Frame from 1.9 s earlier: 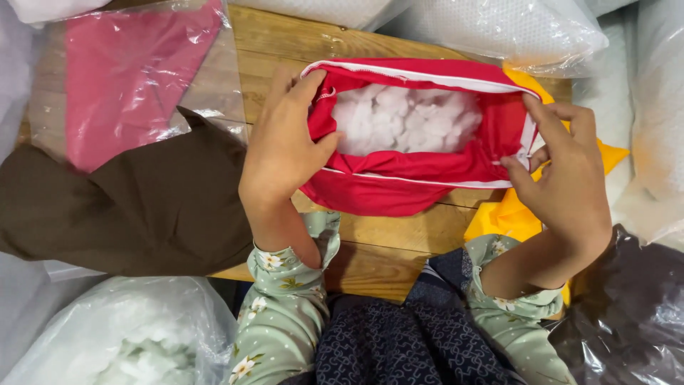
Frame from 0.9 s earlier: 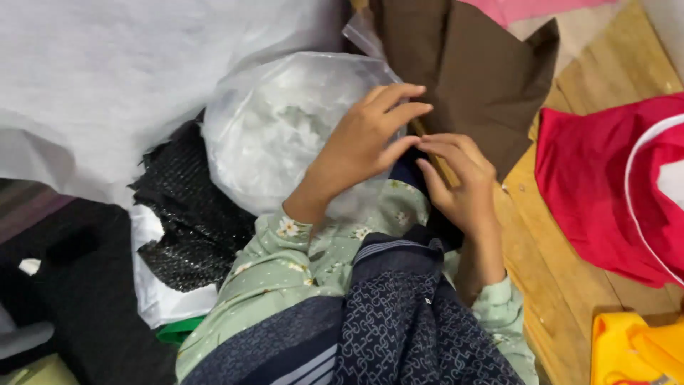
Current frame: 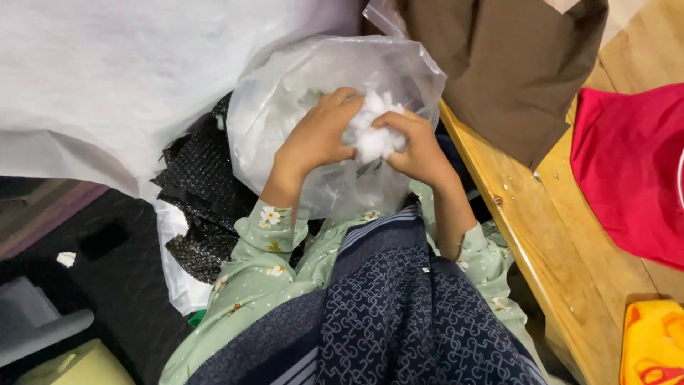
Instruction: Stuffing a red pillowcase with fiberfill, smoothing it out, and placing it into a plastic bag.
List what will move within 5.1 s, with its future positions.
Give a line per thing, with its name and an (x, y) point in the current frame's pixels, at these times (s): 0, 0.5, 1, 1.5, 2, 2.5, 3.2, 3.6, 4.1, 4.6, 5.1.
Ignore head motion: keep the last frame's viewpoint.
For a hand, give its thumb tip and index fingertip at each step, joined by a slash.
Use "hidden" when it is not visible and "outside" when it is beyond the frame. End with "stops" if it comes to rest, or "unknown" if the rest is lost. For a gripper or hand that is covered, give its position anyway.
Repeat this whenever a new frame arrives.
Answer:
red zippered pillowcase: (636, 166) (636, 166) (636, 166) (636, 166) outside outside outside outside outside outside outside
handful of white fiberfill: (373, 126) outside outside outside outside outside outside outside outside hidden hidden
left hand: (354, 157)/(366, 104) outside outside outside outside outside outside outside outside outside outside
right hand: (388, 150)/(372, 125) outside/(662, 175) outside outside outside outside outside outside outside outside outside

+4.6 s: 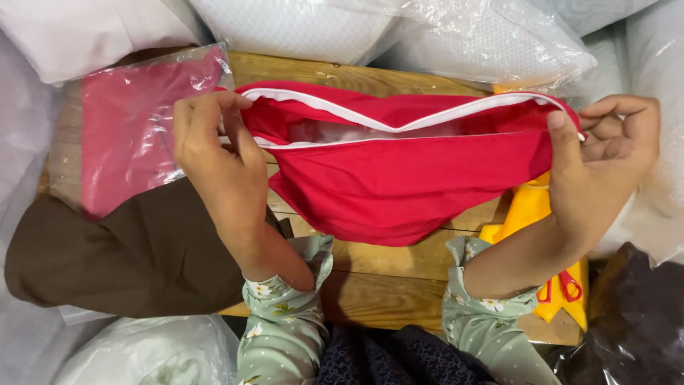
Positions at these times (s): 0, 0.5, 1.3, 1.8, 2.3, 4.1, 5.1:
red zippered pillowcase: (401, 155) (359, 155) (349, 153) (351, 152) (347, 155) (424, 277) (388, 163)
left hand: (224, 125)/(245, 104) (456, 170)/(458, 149) (461, 170)/(449, 184) (464, 167)/(469, 165) (473, 173)/(470, 189) (160, 161)/(175, 179) (389, 170)/(383, 128)
right hand: (560, 106)/(592, 115) (487, 168)/(516, 142) (479, 180)/(492, 167) (488, 180)/(491, 180) (489, 196)/(495, 188) unknown

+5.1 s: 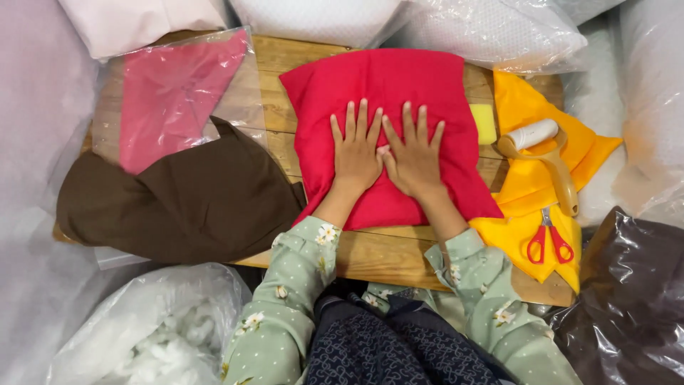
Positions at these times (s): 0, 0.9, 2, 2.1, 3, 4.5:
red zippered pillowcase: (387, 137) (389, 150) (376, 167) (387, 177) (394, 184) (394, 184)
left hand: (388, 145)/(383, 106) (361, 122)/(339, 98) (346, 160)/(281, 139) (338, 153)/(289, 132) (269, 197)/(281, 181) (337, 173)/(312, 142)
right hand: (385, 146)/(387, 113) (399, 117)/(406, 92) (447, 158)/(468, 134) (447, 147)/(471, 118) (516, 164)/(509, 149) (412, 170)/(422, 140)

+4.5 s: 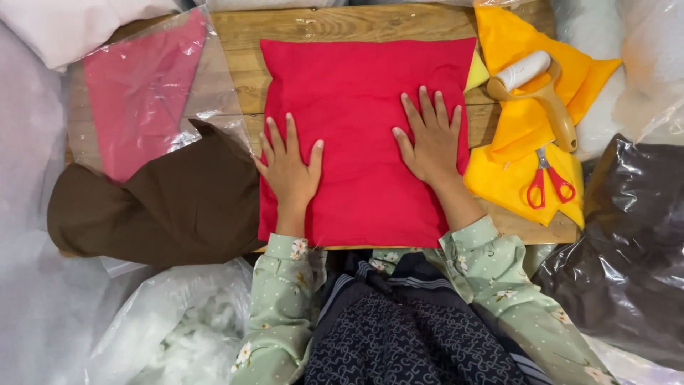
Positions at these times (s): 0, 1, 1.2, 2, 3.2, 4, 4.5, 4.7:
red zippered pillowcase: (363, 141) (363, 141) (363, 141) (363, 141) (382, 137) (383, 120) (360, 111) (352, 122)
yellow sponge: (476, 72) (476, 72) (476, 72) (476, 72) (476, 72) (476, 72) (476, 72) (460, 61)
left hand: (321, 144)/(289, 117) (326, 175)/(298, 145) (369, 106)/(364, 64) (328, 118)/(293, 94) (281, 131)/(260, 119) (350, 90)/(331, 57) (281, 86)/(256, 80) (256, 85)/(245, 98)
right hand: (396, 129)/(403, 95) (413, 187)/(415, 158) (386, 104)/(386, 78) (381, 106)/(400, 74) (365, 177)/(367, 139) (365, 103)/(364, 76) (401, 87)/(411, 64) (455, 67)/(457, 62)

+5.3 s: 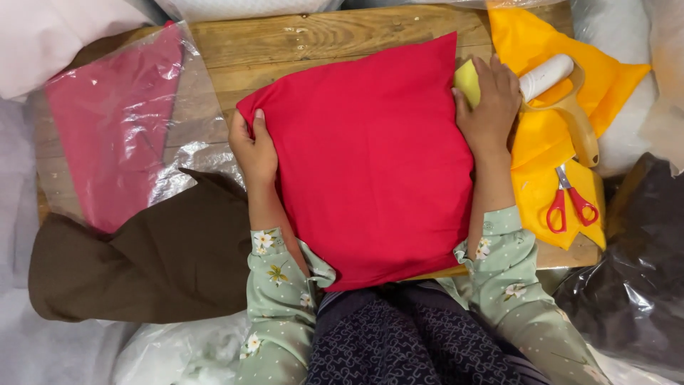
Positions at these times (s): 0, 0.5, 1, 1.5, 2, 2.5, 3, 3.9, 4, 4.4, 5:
red zippered pillowcase: (363, 166) (371, 166) (367, 163) (363, 175) (377, 169) (364, 168) (370, 168) (372, 172) (371, 171) (365, 171) (374, 168)
yellow sponge: (468, 82) (499, 69) (479, 75) (410, 98) (276, 103) (401, 23) (445, 40) (302, 124) (320, 118) (460, 97) (369, 118)
left hand: (254, 112)/(262, 114) (280, 101)/(253, 94) (256, 102)/(234, 99) (244, 106)/(227, 96) (264, 96)/(229, 91) (248, 98)/(240, 81) (237, 106)/(227, 91) (238, 104)/(226, 88) (237, 104)/(222, 85) (238, 103)/(207, 92) (254, 112)/(229, 84)
right hand: (460, 88)/(478, 58) (496, 79)/(517, 47) (471, 77)/(491, 45) (404, 114)/(409, 85) (279, 123)/(266, 97) (396, 44)/(405, 2) (436, 50)/(455, 21) (308, 139)/(289, 105) (321, 136)/(308, 114) (458, 101)/(472, 61) (365, 129)/(362, 100)

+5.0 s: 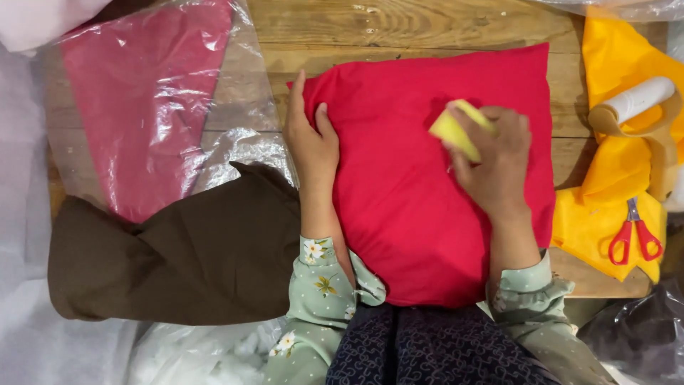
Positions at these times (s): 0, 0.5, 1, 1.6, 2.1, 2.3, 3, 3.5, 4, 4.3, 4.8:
red zippered pillowcase: (433, 176) (424, 167) (424, 167) (424, 167) (423, 173) (416, 172) stops
yellow sponge: (461, 130) (532, 133) (547, 154) (510, 143) (510, 128) (561, 113) (529, 158) (540, 216) (382, 289) (508, 264) (391, 307)
left hand: (320, 105)/(300, 71) (480, 180)/(471, 129) (489, 186)/(489, 188) (288, 109)/(231, 98) (359, 108)/(315, 81) (372, 104)/(335, 65) (398, 127)/(398, 97) (373, 219)/(360, 188) stops
right hand: (449, 140)/(455, 108) (521, 151)/(557, 107) (526, 175)/(581, 138) (491, 160)/(537, 116) (496, 143)/(516, 109) (534, 121)/(589, 77) (513, 170)/(533, 131) (516, 217)/(538, 194) (375, 303)/(374, 276) (500, 263)/(513, 244) (390, 319)/(383, 298)

